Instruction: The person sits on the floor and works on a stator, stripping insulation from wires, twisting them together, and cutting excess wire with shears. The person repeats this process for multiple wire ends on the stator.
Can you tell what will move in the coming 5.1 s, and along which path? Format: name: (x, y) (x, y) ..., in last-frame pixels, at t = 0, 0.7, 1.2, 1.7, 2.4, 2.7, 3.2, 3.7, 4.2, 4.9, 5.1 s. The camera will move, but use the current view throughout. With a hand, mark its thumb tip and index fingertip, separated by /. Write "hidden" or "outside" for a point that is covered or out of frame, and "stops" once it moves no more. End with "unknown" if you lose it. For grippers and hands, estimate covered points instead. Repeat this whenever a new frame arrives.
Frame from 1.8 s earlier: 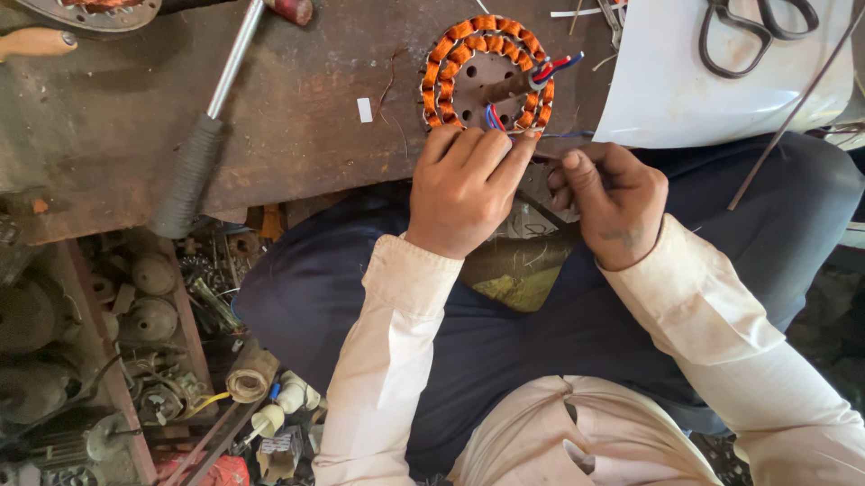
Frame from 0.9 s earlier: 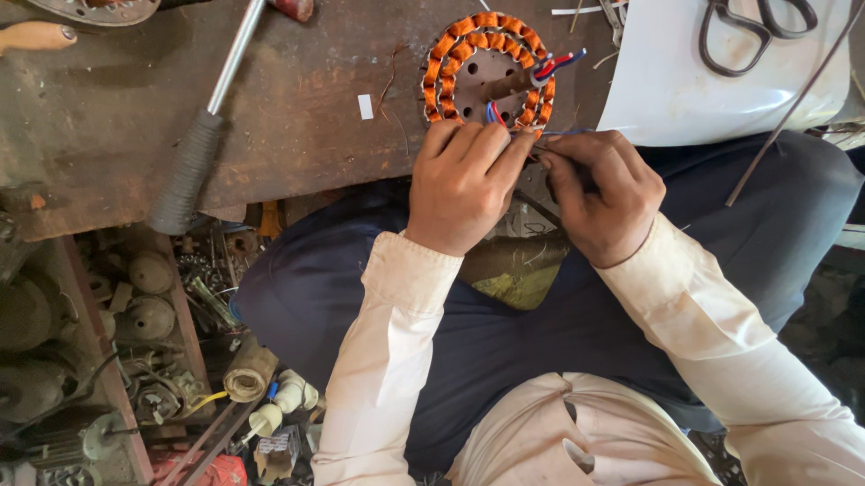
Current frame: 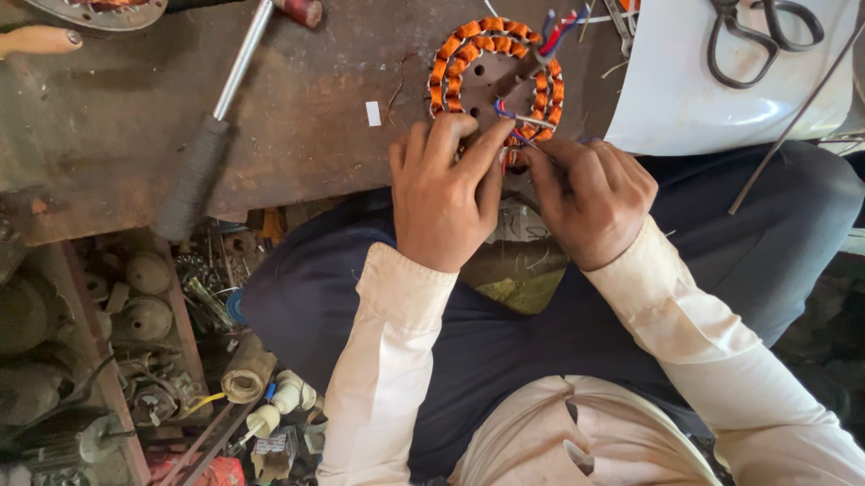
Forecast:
left hand: (499, 158)/(507, 121) (523, 161)/(530, 125) (521, 169)/(537, 139) (497, 159)/(495, 133) (490, 156)/(501, 129) (527, 172)/(538, 145) (532, 171)/(572, 129) (514, 167)/(529, 157) (517, 162)/(513, 150) (518, 154)/(515, 145) (516, 153)/(513, 145)
right hand: (529, 150)/(551, 150) (569, 165)/(583, 152) (551, 177)/(571, 157) (538, 160)/(548, 157) (521, 163)/(542, 148) (561, 170)/(575, 160) (575, 179)/(568, 169) (604, 163)/(603, 163) (675, 228)/(682, 215) (533, 192)/(541, 177) (554, 179)/(561, 170)

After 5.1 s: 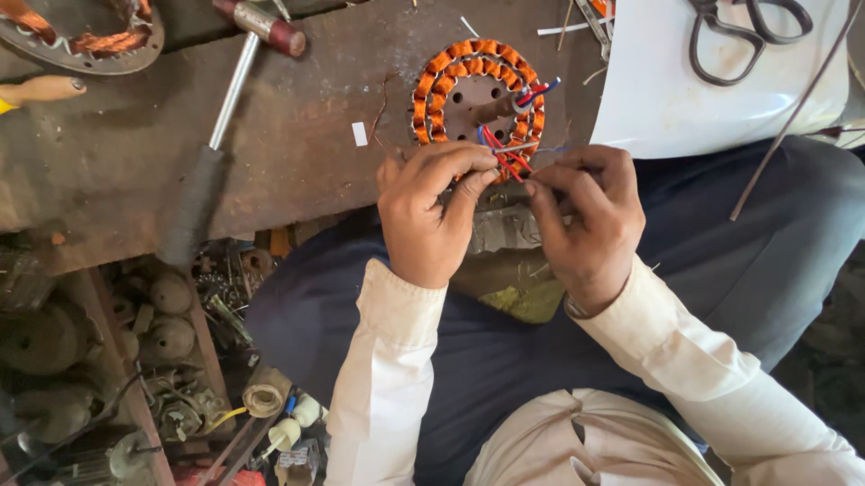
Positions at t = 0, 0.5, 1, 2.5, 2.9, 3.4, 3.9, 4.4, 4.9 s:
left hand: (491, 169)/(486, 162) (496, 171)/(490, 157) (513, 178)/(516, 168) (504, 188)/(525, 165) (511, 184)/(521, 170) (520, 185)/(520, 169) stops
right hand: (535, 191)/(539, 182) (519, 213)/(515, 200) (488, 239)/(485, 225) (555, 185)/(555, 173) (541, 162)/(546, 147) (537, 162)/(546, 147) (535, 176)/(536, 161) (530, 191)/(530, 173) (524, 215)/(525, 202)

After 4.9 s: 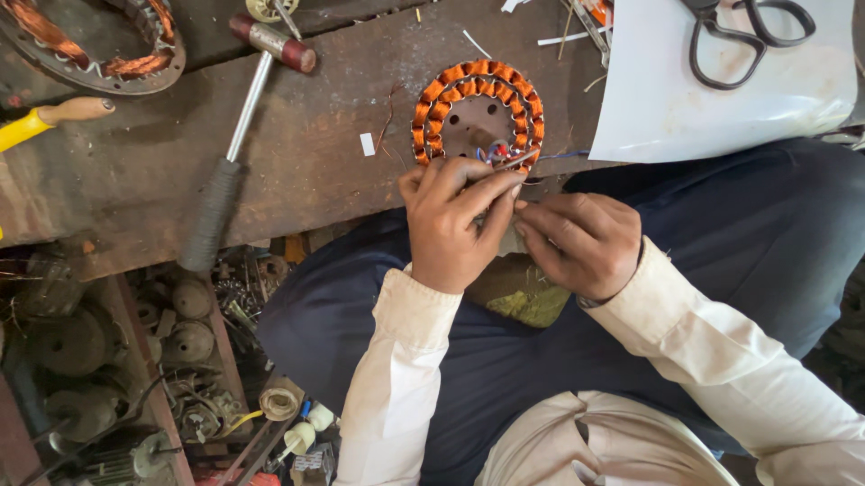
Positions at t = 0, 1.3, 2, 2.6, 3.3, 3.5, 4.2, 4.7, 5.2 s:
right hand: (524, 221)/(524, 209) (526, 215)/(527, 207) (545, 170)/(549, 165) (536, 208)/(538, 197) (535, 209)/(536, 197) (548, 179)/(552, 170) (548, 172)/(553, 163) (537, 214)/(540, 203) (536, 216)/(538, 205)

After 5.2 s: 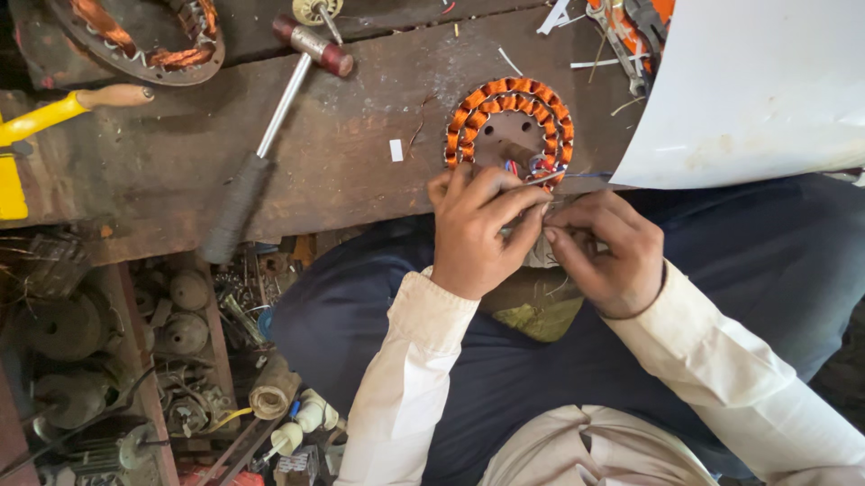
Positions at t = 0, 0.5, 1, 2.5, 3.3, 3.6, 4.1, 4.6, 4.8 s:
right hand: (556, 225)/(559, 215) (576, 204)/(580, 198) (558, 220)/(566, 209) (575, 205)/(580, 197) (578, 195)/(587, 188) (565, 229)/(568, 220) (577, 205)/(582, 197) (563, 226)/(571, 217) (569, 213)/(572, 204)

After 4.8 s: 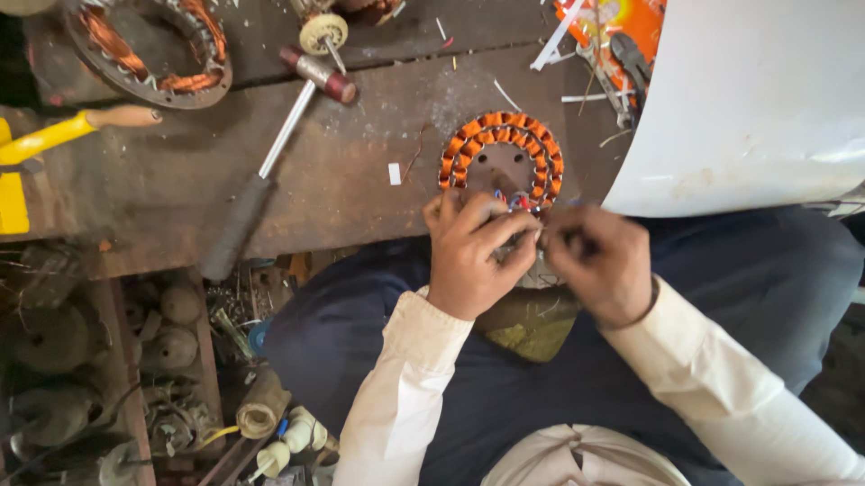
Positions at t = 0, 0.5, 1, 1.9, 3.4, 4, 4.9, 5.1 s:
copper-wound stator with lead wires: (501, 166) (501, 168) (500, 167) (500, 165) (443, 160) (519, 151) (501, 158) (495, 160)
large black-handled shears: hidden hidden hidden hidden (837, 133) (828, 91) (855, 64) outside
left hand: (534, 236)/(533, 228) (530, 235)/(530, 226) (530, 231)/(535, 216) (520, 236)/(534, 218) (467, 196)/(465, 187) (540, 233)/(547, 205) (537, 233)/(532, 223) (540, 229)/(535, 219)
right hand: (555, 231)/(557, 223) (558, 232)/(563, 219) (553, 243)/(561, 214) (546, 225)/(544, 228) (731, 220)/(771, 170) (820, 149)/(833, 91) outside outside

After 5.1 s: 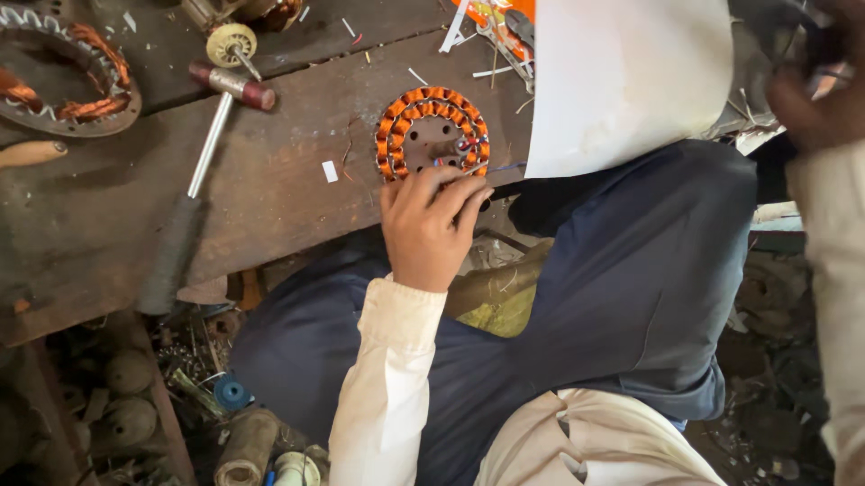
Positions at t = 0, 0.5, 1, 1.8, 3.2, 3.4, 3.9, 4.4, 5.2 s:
copper-wound stator with lead wires: (432, 138) (429, 145) (428, 147) (434, 148) (411, 118) (411, 121) (409, 125) (407, 125) (425, 118)
large black-handled shears: (804, 27) (556, 267) (533, 250) (619, 54) (555, 49) stops
left hand: (488, 192)/(480, 183) (488, 180)/(482, 173) (483, 188)/(479, 180) (448, 164)/(423, 135) (486, 125)/(479, 109) (485, 127)/(479, 112) (484, 129)/(480, 113) (485, 131)/(480, 113) (457, 156)/(484, 101)
right hand: (771, 98)/(793, 65) (542, 338)/(560, 278) (524, 300)/(534, 257) (615, 93)/(658, 43) (472, 185)/(470, 175) (476, 178)/(475, 172) (477, 185)/(471, 177) (462, 184)/(482, 175) (489, 171)/(473, 158)

